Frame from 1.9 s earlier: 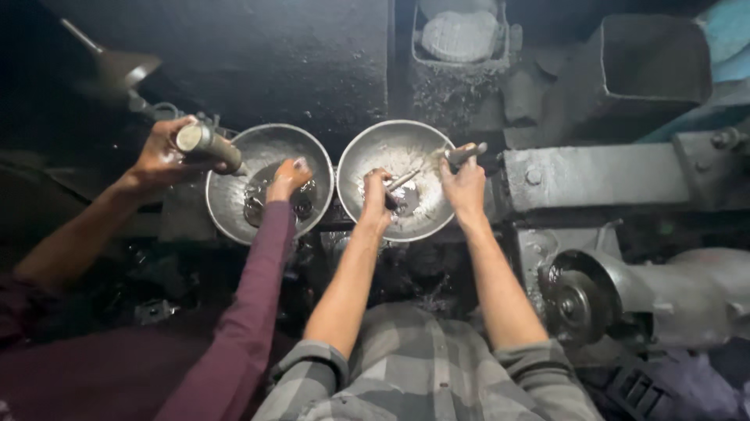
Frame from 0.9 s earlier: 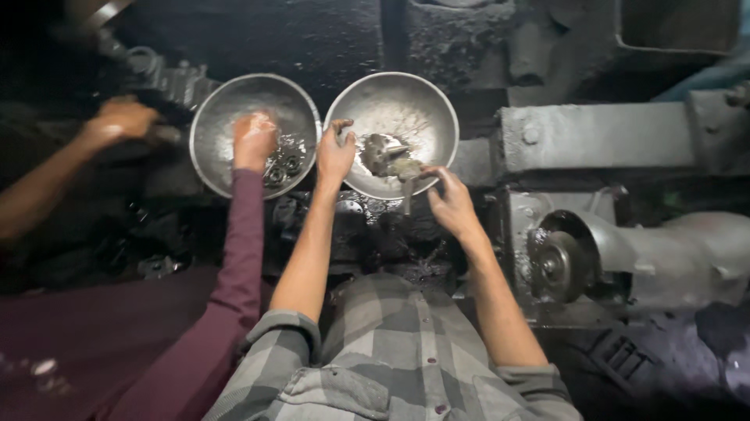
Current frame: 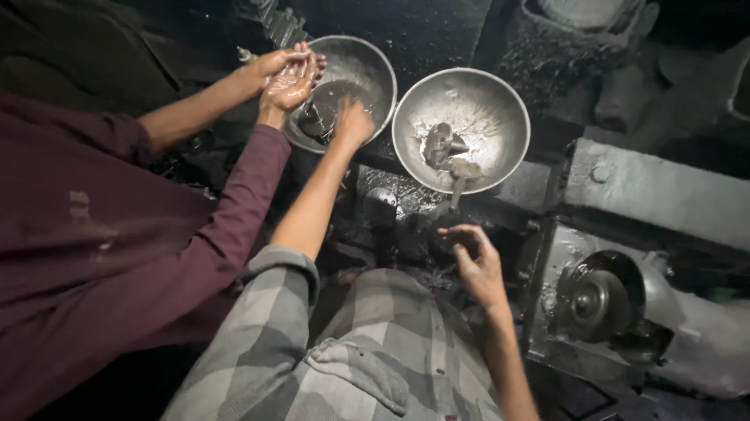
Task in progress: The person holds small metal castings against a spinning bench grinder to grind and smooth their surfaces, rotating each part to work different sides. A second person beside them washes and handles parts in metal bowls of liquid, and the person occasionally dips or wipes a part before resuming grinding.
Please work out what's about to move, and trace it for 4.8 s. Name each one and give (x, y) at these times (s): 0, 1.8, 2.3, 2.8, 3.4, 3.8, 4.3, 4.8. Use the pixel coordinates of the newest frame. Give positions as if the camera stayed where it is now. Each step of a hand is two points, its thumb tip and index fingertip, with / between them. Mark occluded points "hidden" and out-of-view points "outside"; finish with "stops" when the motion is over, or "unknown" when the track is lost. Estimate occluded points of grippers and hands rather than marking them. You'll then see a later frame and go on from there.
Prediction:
round steel crank half with shaft and pin hole: (319, 119) (323, 92) outside (317, 92) (343, 130) (368, 144) (478, 266) (493, 340)
left hand: (372, 105)/(360, 92) (307, 76)/(309, 62) outside (302, 86)/(303, 74) (323, 122)/(324, 109) (350, 133)/(363, 124) (479, 222)/(484, 240) (506, 321)/(504, 316)
right hand: (455, 246)/(452, 232) (462, 265)/(458, 256) (456, 254)/(454, 247) (440, 241)/(438, 234) (440, 247)/(439, 239) (417, 240)/(417, 230) (518, 269)/(499, 240) (528, 345)/(508, 321)

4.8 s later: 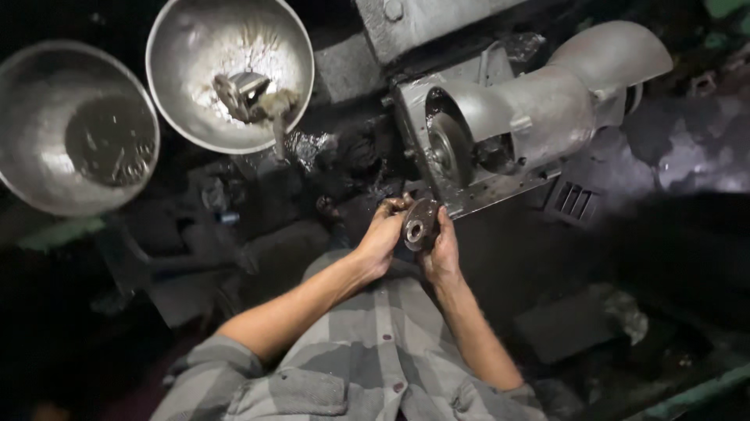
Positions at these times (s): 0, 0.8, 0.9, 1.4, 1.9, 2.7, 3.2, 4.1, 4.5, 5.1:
round steel crank half with shaft and pin hole: (421, 225) (447, 223) (442, 217) (435, 205) (450, 204) (439, 192) (429, 213) (441, 205) (448, 204) (469, 224)
left hand: (412, 208)/(409, 204) (431, 219)/(431, 214) (424, 215)/(424, 210) (424, 220)/(428, 196) (452, 204)/(453, 198) (433, 205)/(437, 186) (410, 232)/(423, 196) (435, 212)/(441, 187) (441, 212)/(451, 196) (453, 234)/(465, 217)
right hand: (445, 209)/(420, 202) (461, 202)/(444, 198) (460, 209)/(443, 198) (443, 220)/(434, 211) (461, 206)/(442, 195) (442, 206)/(426, 202) (427, 235)/(415, 211) (442, 213)/(428, 204) (447, 214)/(436, 207) (461, 239)/(457, 222)

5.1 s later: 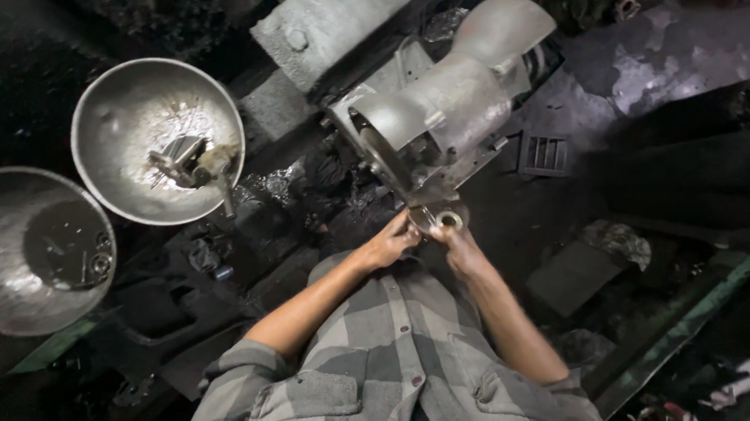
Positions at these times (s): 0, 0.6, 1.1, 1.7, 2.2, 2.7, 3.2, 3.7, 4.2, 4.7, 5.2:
round steel crank half with shaft and pin hole: (437, 215) (411, 202) (399, 195) (364, 218) (383, 200) (389, 193) (396, 200) (425, 215) (416, 222) (401, 200) (406, 199)
left hand: (423, 231)/(431, 210) (404, 217)/(403, 191) (394, 218)/(393, 190) (349, 254)/(334, 198) (372, 216)/(368, 186) (379, 205)/(380, 180) (391, 205)/(392, 185) (413, 221)/(419, 205) (405, 250)/(406, 204) (395, 215)/(389, 191) (394, 213)/(388, 189)
right hand: (434, 232)/(427, 216) (419, 209)/(400, 209) (405, 207)/(389, 205) (369, 253)/(351, 233) (387, 213)/(368, 205) (391, 204)/(378, 200) (397, 207)/(383, 201) (417, 225)/(411, 212) (421, 247)/(408, 216) (401, 206)/(396, 208) (398, 209)/(395, 206)

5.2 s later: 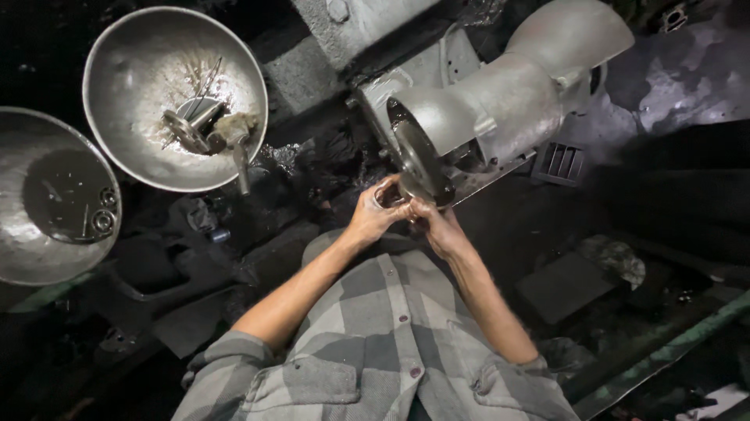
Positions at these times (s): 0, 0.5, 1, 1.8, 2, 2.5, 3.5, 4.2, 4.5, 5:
round steel crank half with shaft and pin hole: (424, 194) (418, 190) (421, 193) (434, 188) (435, 187) (415, 186) (443, 208) (429, 244) (429, 219) (443, 197)
left hand: (410, 207)/(407, 181) (405, 202)/(404, 179) (407, 206)/(405, 178) (418, 202)/(420, 172) (417, 205)/(419, 173) (399, 213)/(397, 174) (428, 217)/(436, 195) (407, 271)/(425, 220) (424, 251)/(427, 208) (440, 220)/(441, 194)
right hand: (414, 203)/(411, 199) (411, 199)/(407, 195) (410, 200)/(406, 199) (423, 198)/(420, 186) (422, 199)/(419, 186) (402, 204)/(399, 185) (466, 211)/(465, 188) (475, 214)/(429, 203) (470, 210)/(426, 208) (454, 202)/(442, 201)

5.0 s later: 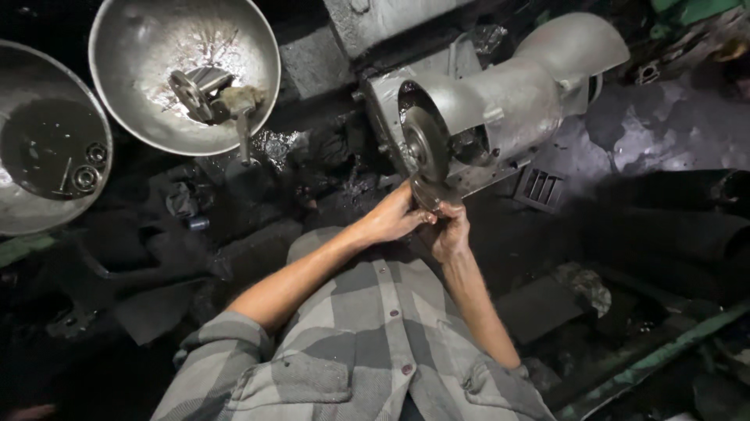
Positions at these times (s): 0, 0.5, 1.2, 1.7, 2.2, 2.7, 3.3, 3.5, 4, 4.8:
round steel crank half with shaft and pin hole: (436, 196) (422, 178) (443, 227) (444, 203) (438, 195) (456, 238) (445, 196) (451, 189) (455, 192) (423, 249)
left hand: (432, 217)/(436, 191) (428, 194)/(429, 175) (431, 248)/(444, 221) (438, 206)/(435, 204) (432, 197)/(434, 193) (438, 257)/(457, 222) (416, 199)/(424, 196) (420, 195)/(428, 191) (427, 191)/(435, 187) (395, 234)/(409, 221)
right hand: (446, 204)/(434, 203) (437, 181)/(419, 179) (460, 241)/(437, 225) (464, 202)/(435, 195) (460, 195)/(426, 190) (459, 260)/(446, 224) (424, 207)/(426, 191) (426, 201)/(431, 184) (426, 197)/(434, 182) (454, 242)/(419, 220)

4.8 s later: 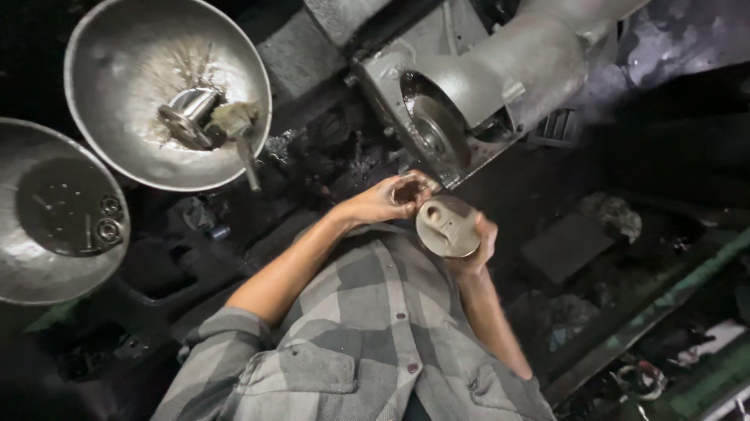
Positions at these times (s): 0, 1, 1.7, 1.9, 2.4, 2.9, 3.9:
round steel crank half with shaft and pin hole: (449, 227) (448, 163) (432, 160) (427, 184) (447, 175) (450, 170) (433, 185)
left hand: (418, 217)/(429, 201) (428, 174)/(429, 163) (414, 179)/(415, 159) (408, 199)/(415, 170) (431, 190)/(443, 168) (431, 181)/(460, 154) (417, 211)/(426, 179)
right hand: (480, 216)/(439, 197) (477, 148)/(447, 176) (462, 154)/(430, 172) (451, 185)/(425, 192) (453, 184)/(448, 179) (455, 175)/(459, 165) (444, 196)/(438, 208)

